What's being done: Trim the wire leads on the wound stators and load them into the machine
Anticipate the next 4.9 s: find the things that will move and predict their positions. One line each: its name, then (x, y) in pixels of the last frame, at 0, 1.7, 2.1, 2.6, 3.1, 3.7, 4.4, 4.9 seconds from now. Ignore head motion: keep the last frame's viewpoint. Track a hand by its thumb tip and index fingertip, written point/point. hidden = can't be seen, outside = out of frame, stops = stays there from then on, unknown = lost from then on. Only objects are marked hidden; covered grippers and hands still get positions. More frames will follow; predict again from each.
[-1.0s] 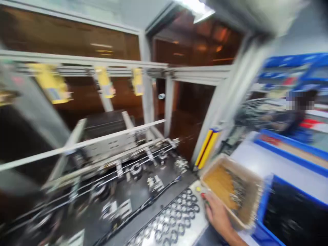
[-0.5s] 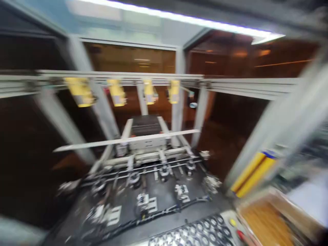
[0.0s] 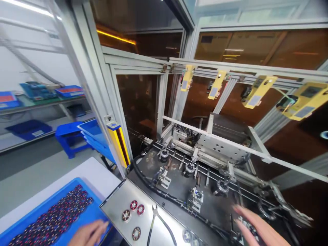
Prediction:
left hand: (117, 212)/(106, 227) (163, 163)/(166, 154) (165, 161)/(167, 155) (182, 168)/(181, 161) (188, 177)/(193, 168) (188, 178)/(193, 169) (201, 181)/(199, 171) (226, 203)/(228, 191)
right hand: (221, 207)/(216, 192) (164, 144)/(165, 145) (199, 170)/(201, 170) (191, 170)/(192, 168) (193, 159)/(195, 160) (203, 164)/(204, 164) (226, 188)/(225, 183) (226, 171)/(228, 170)

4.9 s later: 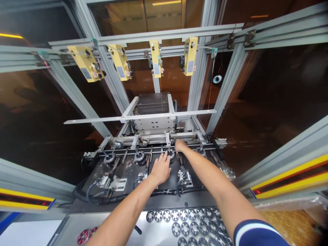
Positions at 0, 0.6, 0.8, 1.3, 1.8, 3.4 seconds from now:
left hand: (171, 169)/(172, 158) (174, 166)/(174, 155) (173, 166)/(173, 156) (199, 163)/(204, 153) (201, 166)/(204, 154) (200, 167)/(204, 153)
right hand: (169, 142)/(172, 140) (170, 149)/(172, 150) (178, 148)/(180, 149) (201, 149)/(203, 149) (199, 141)/(201, 140) (205, 147)/(207, 149)

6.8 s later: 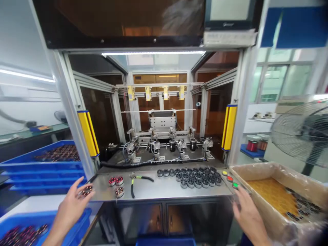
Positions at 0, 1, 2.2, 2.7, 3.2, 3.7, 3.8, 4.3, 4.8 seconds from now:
copper-wound stator with metal rim: (85, 191) (161, 243) outside outside outside outside outside outside outside
left hand: (103, 186)/(92, 175) outside/(145, 210) outside/(149, 208) outside/(154, 221) outside/(163, 226) outside/(163, 233) outside/(164, 233) outside/(163, 239) outside/(165, 245)
right hand: (233, 199)/(233, 187) outside outside (170, 240)/outside outside outside outside outside (175, 243)/outside

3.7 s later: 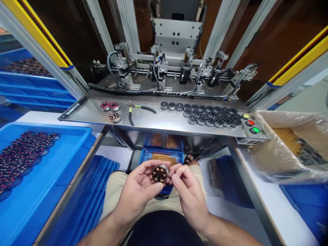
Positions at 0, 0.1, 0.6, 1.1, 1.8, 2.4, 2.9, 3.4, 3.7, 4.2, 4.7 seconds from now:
copper-wound stator with metal rim: (160, 174) (159, 174) (162, 181) (161, 182) (160, 189) (159, 191) (159, 197) (160, 207) (160, 204) (156, 197) (161, 186)
left hand: (165, 184)/(162, 164) (166, 183)/(162, 163) (165, 185)/(162, 169) (166, 189)/(164, 174) (167, 192)/(168, 185) (164, 191)/(165, 184) (167, 201)/(166, 195) (170, 216)/(169, 198) (168, 212)/(169, 197) (164, 200)/(163, 189) (163, 203)/(161, 171)
right hand: (174, 176)/(175, 184) (173, 179)/(174, 186) (173, 178)/(172, 182) (175, 174)/(176, 180) (172, 181)/(173, 187) (168, 200)/(174, 205) (184, 190)/(178, 181) (172, 222)/(163, 211) (170, 213)/(165, 211) (174, 201)/(166, 203) (176, 187)/(171, 195)

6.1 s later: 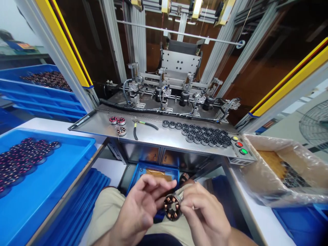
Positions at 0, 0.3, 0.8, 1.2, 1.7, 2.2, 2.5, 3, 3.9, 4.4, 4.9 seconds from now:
copper-wound stator with metal rim: (173, 207) (175, 205) (175, 204) (177, 211) (175, 201) (175, 203) (174, 209) (177, 193) (178, 206) (170, 186) (177, 209)
left hand: (151, 217)/(159, 190) (170, 210)/(176, 203) (169, 224)/(171, 201) (166, 187)/(180, 206) (181, 222)/(173, 191) (175, 212)/(171, 193) (167, 214)/(174, 211) (170, 211)/(171, 189) (171, 216)/(178, 186) (171, 203)/(164, 189) (170, 236)/(169, 203)
right hand: (186, 205)/(182, 212) (190, 217)/(186, 212) (191, 209)/(187, 213) (189, 213)/(184, 215) (188, 193)/(189, 208) (183, 189)/(185, 204) (184, 195)/(184, 207) (192, 196)/(187, 201) (185, 199)/(179, 202) (175, 198)/(178, 213) (191, 236)/(165, 202)

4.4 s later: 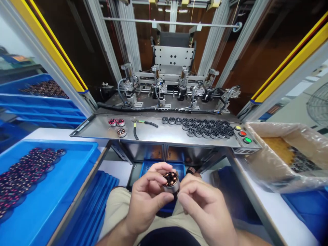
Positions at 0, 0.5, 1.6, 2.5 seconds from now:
copper-wound stator with metal rim: (171, 182) (179, 204) (168, 193) (165, 192)
left hand: (173, 199)/(165, 185) (174, 231)/(171, 198) (169, 202)/(171, 181) (167, 199)/(168, 182)
right hand: (177, 194)/(181, 208) (194, 230)/(168, 198) (181, 197)/(180, 202) (175, 196)/(177, 202)

